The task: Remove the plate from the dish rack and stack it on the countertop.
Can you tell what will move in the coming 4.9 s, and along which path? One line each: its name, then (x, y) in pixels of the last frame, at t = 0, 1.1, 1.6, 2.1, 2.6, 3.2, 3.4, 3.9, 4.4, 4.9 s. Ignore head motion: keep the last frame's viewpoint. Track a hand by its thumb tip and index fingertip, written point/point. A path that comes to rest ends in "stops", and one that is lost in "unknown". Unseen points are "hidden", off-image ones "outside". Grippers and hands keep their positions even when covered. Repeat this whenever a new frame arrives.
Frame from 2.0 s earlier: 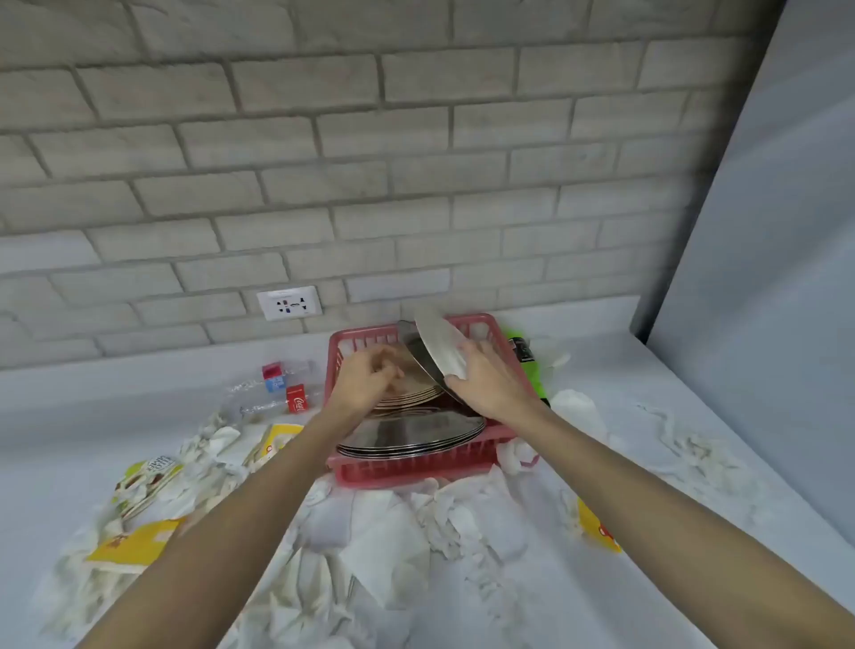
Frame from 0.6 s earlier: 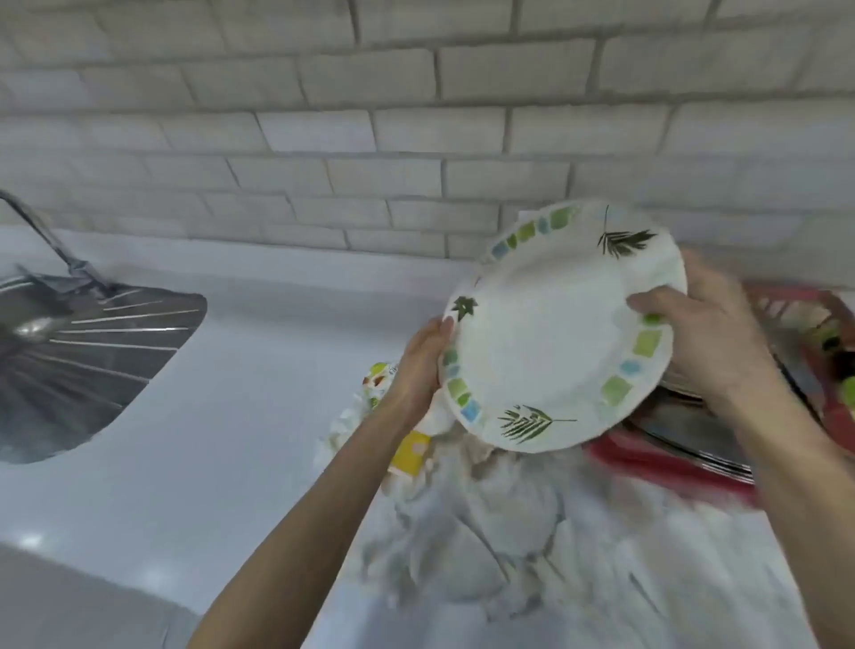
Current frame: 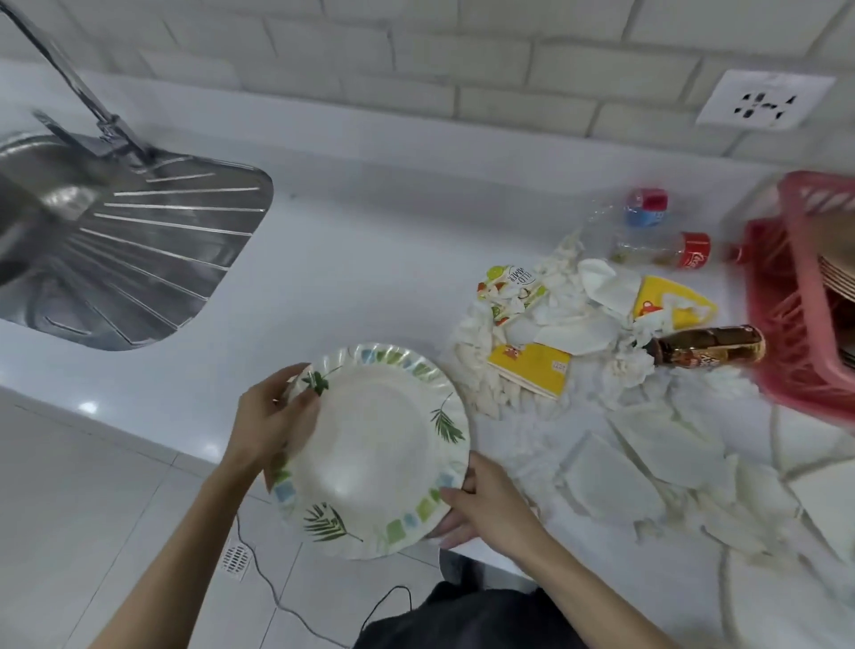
white plate with leaf pattern: (370, 448) (377, 427) (437, 414) (437, 414) (437, 414) (437, 414) (437, 414) (437, 414) hidden hidden
steel plate: outside outside outside outside outside outside (726, 233) (389, 410) (378, 424) (374, 405)
left hand: (311, 390)/(315, 367) (338, 364)/(340, 339) (672, 374)/(703, 379) outside outside outside (689, 263)/(682, 238) (326, 416)/(303, 370) (311, 429)/(293, 392) (379, 405)/(386, 374)
right hand: (443, 491)/(436, 465) (480, 439)/(471, 424) (783, 440)/(783, 451) outside outside outside outside (483, 424)/(459, 370) (460, 427)/(455, 392) (483, 397)/(472, 374)

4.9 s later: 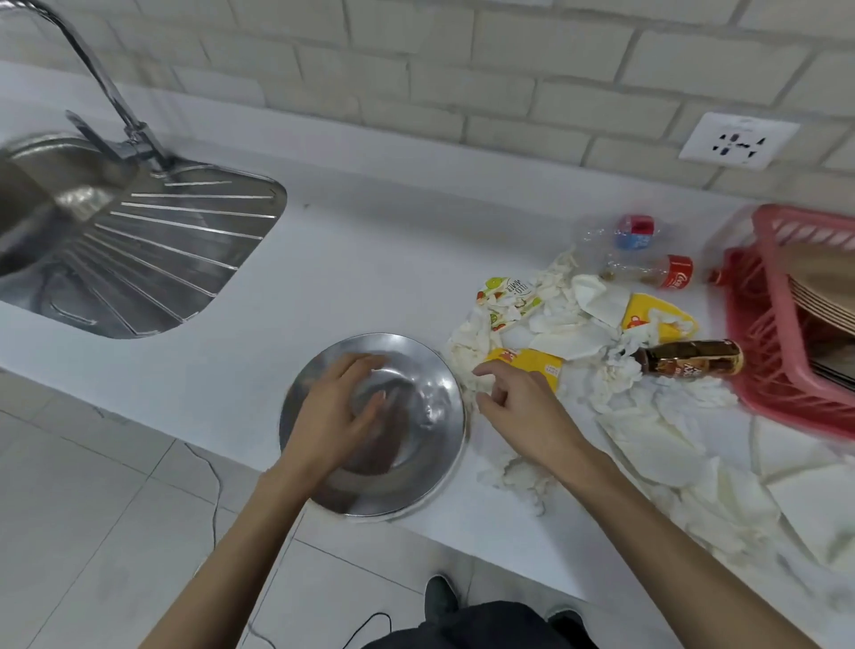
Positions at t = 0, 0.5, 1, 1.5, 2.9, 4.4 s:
stack of steel plates: (835, 364) (835, 364) outside outside outside (404, 415)
beige plate: (823, 278) (823, 278) (823, 278) (831, 293) outside outside
left hand: (383, 392)/(390, 365) (686, 355)/(725, 332) outside outside outside (340, 399)/(329, 355)
right hand: (482, 391)/(472, 370) (828, 380)/(814, 357) outside outside outside (474, 410)/(487, 356)

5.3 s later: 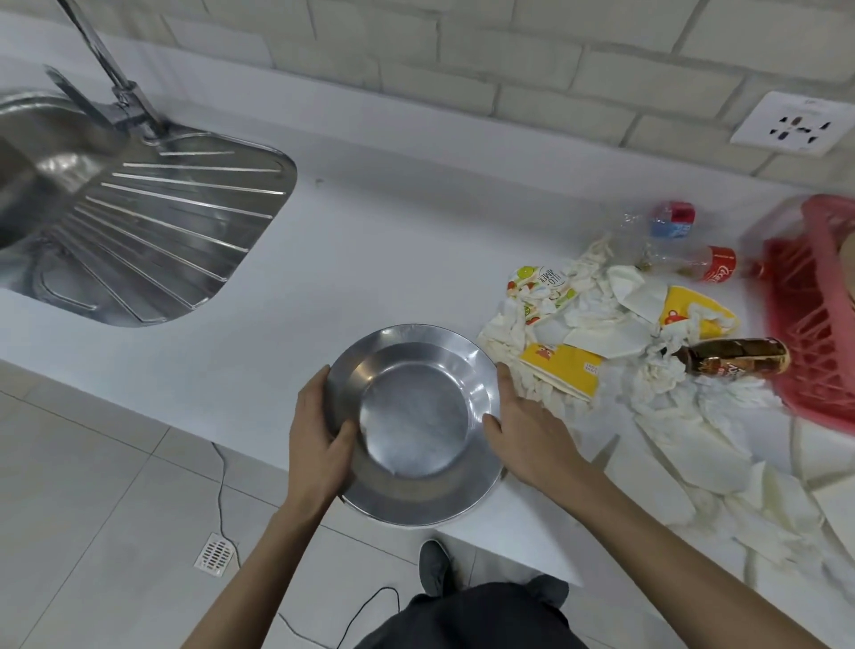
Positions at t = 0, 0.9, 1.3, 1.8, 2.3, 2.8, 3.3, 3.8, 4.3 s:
beige plate: outside outside outside outside outside outside (705, 310) (471, 379) (418, 406)
left hand: (353, 425)/(330, 368) (483, 369)/(504, 371) (711, 383)/(760, 392) outside outside outside (659, 270)/(652, 228) (415, 352)/(409, 310) (366, 385)/(353, 343)
right hand: (487, 407)/(502, 356) (560, 380)/(555, 368) (843, 400)/(829, 381) outside outside outside (823, 353)/outside (554, 403)/(565, 339) (493, 427)/(513, 368)

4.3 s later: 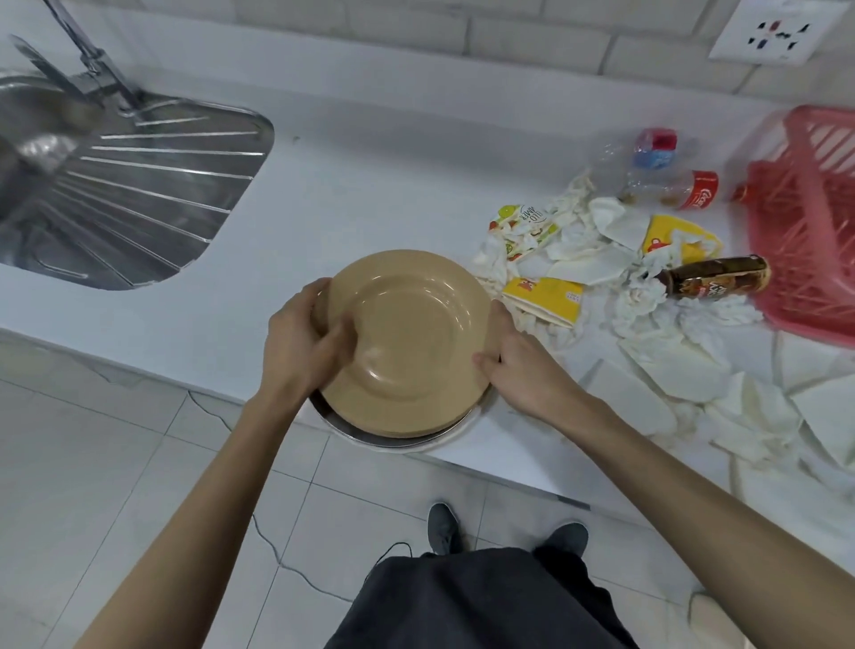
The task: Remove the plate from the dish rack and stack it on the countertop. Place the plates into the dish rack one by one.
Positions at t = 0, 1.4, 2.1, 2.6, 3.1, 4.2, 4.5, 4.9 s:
beige plate: (403, 341) (513, 272) outside outside outside outside stops
left hand: (349, 319)/(335, 281) (437, 255)/(421, 199) (846, 164)/(824, 103) outside outside outside outside/(848, 222) (843, 309)/(823, 228)
right hand: (476, 352)/(493, 296) (590, 294)/(636, 202) outside outside outside outside outside outside

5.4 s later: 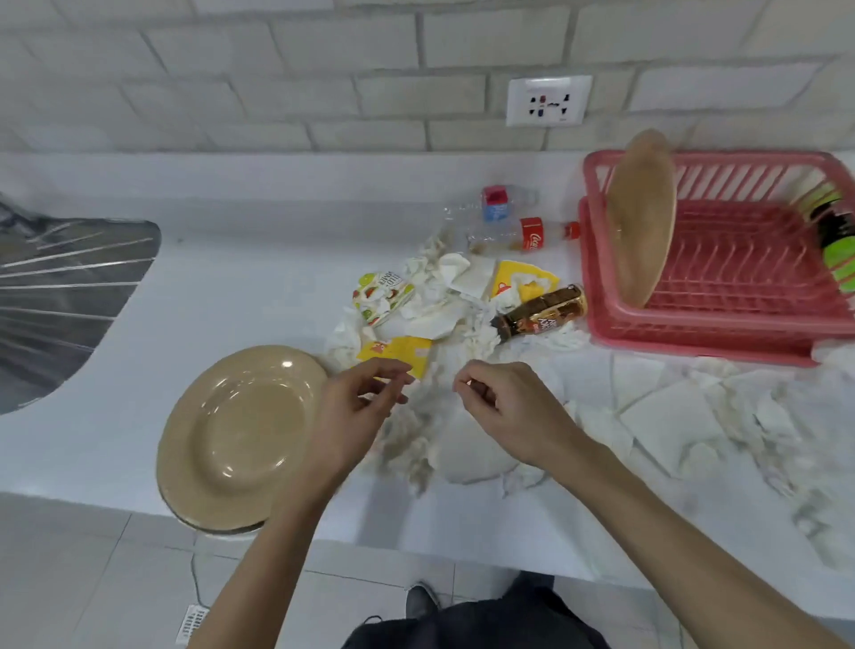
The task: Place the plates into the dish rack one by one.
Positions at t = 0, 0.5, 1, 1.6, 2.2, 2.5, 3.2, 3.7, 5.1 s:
beige plate: (247, 435) (257, 434) (243, 425) (427, 380) (803, 365) (834, 235) (686, 235) (694, 236) hidden
left hand: (399, 380)/(411, 372) (197, 425)/(178, 393) (172, 401)/(159, 371) (375, 374)/(353, 320) (722, 437)/(678, 371) (739, 381)/(730, 335) (711, 336)/(662, 294) (705, 344)/(669, 299) (198, 439)/(173, 413)
right hand: (462, 385)/(461, 398) (312, 429)/(329, 408) (317, 426)/(329, 402) (477, 387)/(511, 286) outside outside (697, 154)/(700, 129) (698, 167)/(691, 127) (322, 399)/(337, 415)

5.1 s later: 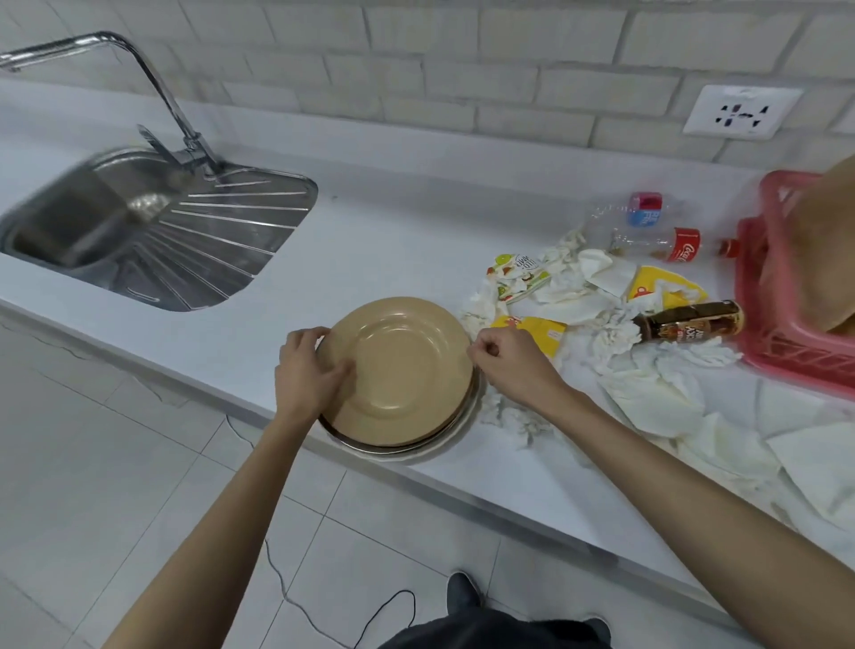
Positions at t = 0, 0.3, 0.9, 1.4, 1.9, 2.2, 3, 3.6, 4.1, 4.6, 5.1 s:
beige plate: (397, 371) (389, 364) (556, 324) outside outside outside outside outside stops
beige plate: hidden hidden (375, 367) (375, 367) (375, 367) (375, 367) (375, 367) (375, 367) (375, 367) (391, 370) (409, 332)
left hand: (350, 363)/(332, 337) (340, 342)/(328, 314) (500, 327)/(479, 285) (787, 412)/(780, 361) outside outside outside (765, 371)/(798, 357) (444, 359)/(462, 352) (353, 347)/(335, 328) (362, 299)/(353, 272)
right hand: (475, 351)/(486, 369) (460, 356)/(467, 350) (624, 307)/(658, 238) outside outside outside outside outside (531, 351)/(530, 367) (466, 373)/(469, 344) (499, 347)/(488, 341)

